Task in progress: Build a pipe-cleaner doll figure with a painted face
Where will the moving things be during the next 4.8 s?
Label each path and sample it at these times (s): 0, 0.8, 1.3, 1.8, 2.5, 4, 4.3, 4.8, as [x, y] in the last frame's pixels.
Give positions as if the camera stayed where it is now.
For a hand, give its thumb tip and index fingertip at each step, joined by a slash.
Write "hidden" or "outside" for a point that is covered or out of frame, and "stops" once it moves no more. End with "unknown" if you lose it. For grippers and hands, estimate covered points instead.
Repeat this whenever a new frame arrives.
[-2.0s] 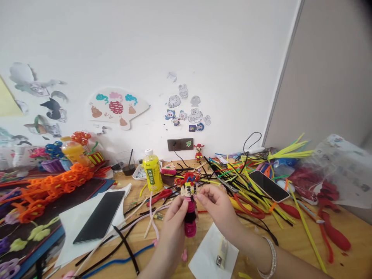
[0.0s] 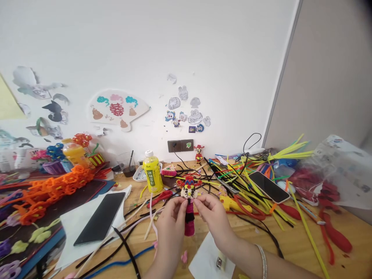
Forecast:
pipe-cleaner doll with red headdress: [189, 205] [189, 208] [189, 210] [194, 206] [191, 204] [193, 214] stops
pink pipe cleaner: [190, 200] [189, 202] [190, 200] [192, 200] [192, 201] [208, 235] [209, 236] [204, 240]
yellow hot glue gun: [234, 205] [234, 205] [234, 205] [234, 205] [234, 205] [226, 191] [240, 187] [227, 210]
left hand: [187, 200]/[187, 203] [186, 202]/[186, 207] [188, 198]/[187, 203] [191, 203]/[193, 203] [193, 201]/[193, 202] [196, 209]/[196, 214] stops
right hand: [193, 199]/[195, 205] [191, 201]/[189, 204] [194, 199]/[195, 204] [195, 199]/[195, 204] [193, 201]/[190, 203] [231, 199]/[225, 189] [234, 192]/[232, 185] [223, 219]/[222, 212]

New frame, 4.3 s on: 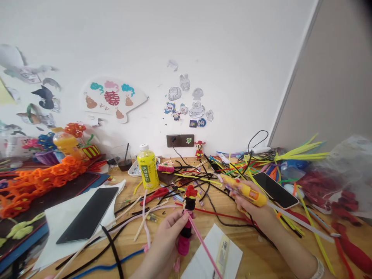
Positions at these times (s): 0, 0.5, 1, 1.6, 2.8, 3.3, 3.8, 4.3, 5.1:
pipe-cleaner doll with red headdress: [187, 219] [187, 219] [188, 218] [188, 220] [186, 218] [186, 218] [191, 222] [193, 226] [194, 229]
pink pipe cleaner: [205, 246] [199, 251] [200, 252] [201, 253] [201, 251] [200, 251] [197, 230] [200, 230] [199, 227]
yellow hot glue gun: [245, 191] [229, 220] [229, 222] [230, 224] [230, 219] [227, 207] stops
left hand: [192, 213]/[192, 219] [191, 213]/[192, 219] [194, 214]/[193, 219] [193, 214]/[193, 220] [190, 212]/[189, 221] [192, 214]/[189, 217] [195, 217]/[195, 224] [197, 222]/[196, 232] [201, 226]/[198, 232]
right hand: [237, 196]/[234, 187] [222, 227]/[222, 218] [221, 231]/[222, 228] [222, 231]/[225, 229] [224, 218]/[229, 217] [212, 221]/[208, 219] [202, 237]/[198, 243] [206, 234]/[207, 243] [206, 228]/[211, 244]

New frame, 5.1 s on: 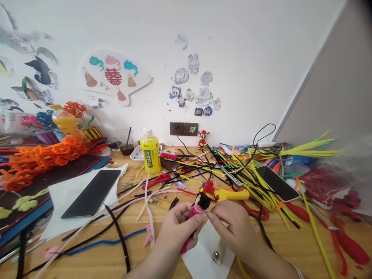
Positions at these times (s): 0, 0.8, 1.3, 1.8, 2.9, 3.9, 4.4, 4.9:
pipe-cleaner doll with red headdress: [198, 213] [198, 213] [198, 214] [198, 216] [199, 216] [199, 218] [201, 216] [206, 216]
left hand: [206, 211]/[201, 216] [203, 210]/[199, 219] [203, 210]/[199, 218] [205, 215]/[201, 221] [208, 217]/[201, 220] [204, 211]/[200, 223] [208, 221]/[203, 219] [203, 227]/[207, 212]
right hand: [210, 213]/[213, 228] [207, 216]/[205, 221] [208, 219]/[207, 230] [211, 221]/[210, 234] [209, 215]/[209, 229] [209, 216]/[210, 231] [210, 212]/[211, 227] [212, 213]/[208, 212]

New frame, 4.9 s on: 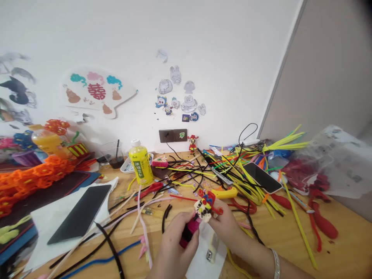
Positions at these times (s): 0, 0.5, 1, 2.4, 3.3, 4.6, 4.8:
pipe-cleaner doll with red headdress: [198, 219] [199, 218] [195, 213] [197, 209] [193, 209] [196, 223] [195, 225]
left hand: [195, 230]/[198, 215] [197, 232]/[201, 218] [191, 226]/[194, 210] [196, 228]/[194, 203] [193, 225]/[189, 205] [199, 218]/[194, 227] [198, 219]/[193, 222]
right hand: [203, 214]/[199, 215] [202, 212]/[200, 216] [201, 210]/[197, 202] [205, 196]/[200, 185] [202, 201]/[200, 185] [200, 218]/[194, 195] [199, 218]/[193, 196]

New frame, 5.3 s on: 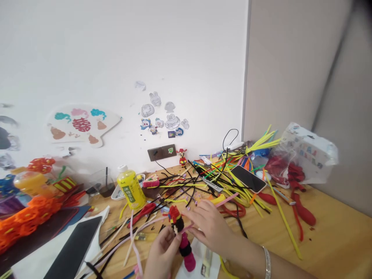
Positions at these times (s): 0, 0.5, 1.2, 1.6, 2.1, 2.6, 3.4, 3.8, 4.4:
pipe-cleaner doll with red headdress: [182, 238] [155, 218] [157, 219] [158, 220] [146, 215] [146, 215] [155, 226] [168, 235] [172, 240]
pink pipe cleaner: [206, 213] [170, 185] [176, 186] [182, 183] [163, 174] [166, 173] [170, 174] [218, 203] [226, 226]
scissors with red and yellow handles: [224, 194] [221, 191] [223, 193] [221, 187] [216, 184] [192, 220] [193, 219] [195, 221] [198, 225]
left hand: [183, 231]/[180, 236] [158, 215]/[158, 215] [158, 215]/[158, 215] [159, 217]/[157, 222] [146, 213]/[146, 212] [144, 215]/[144, 215] [153, 219]/[156, 213] [170, 227]/[170, 223] [172, 230]/[176, 225]
right hand: [189, 229]/[181, 214] [222, 184]/[217, 181] [227, 199]/[226, 193] [228, 191]/[226, 182] [219, 190]/[217, 174] [203, 234]/[190, 213] [205, 225]/[192, 208] unknown

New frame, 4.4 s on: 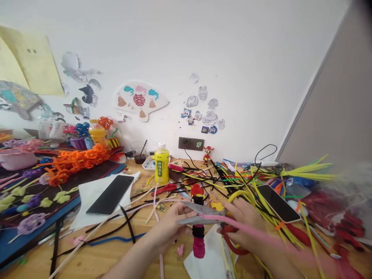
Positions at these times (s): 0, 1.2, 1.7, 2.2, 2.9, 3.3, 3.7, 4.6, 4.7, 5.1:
pipe-cleaner doll with red headdress: [198, 221] [192, 208] [192, 204] [193, 206] [207, 225] stops
pink pipe cleaner: [256, 234] [213, 259] [206, 262] [233, 190] hidden hidden hidden hidden hidden hidden
scissors with red and yellow handles: [224, 219] [232, 197] stops
left hand: [201, 212]/[203, 209] [195, 203]/[193, 204] [194, 200]/[192, 200] [195, 203]/[192, 205] [211, 220]/[203, 223] [210, 220]/[202, 225] [211, 221]/[204, 226] [214, 226]/[211, 224] stops
right hand: [221, 226]/[220, 207] [236, 199]/[233, 192] [208, 257]/[207, 256] [237, 198]/[235, 199] [212, 220]/[208, 224] [212, 219]/[210, 222] [210, 221]/[211, 221] [208, 224]/[206, 221] stops

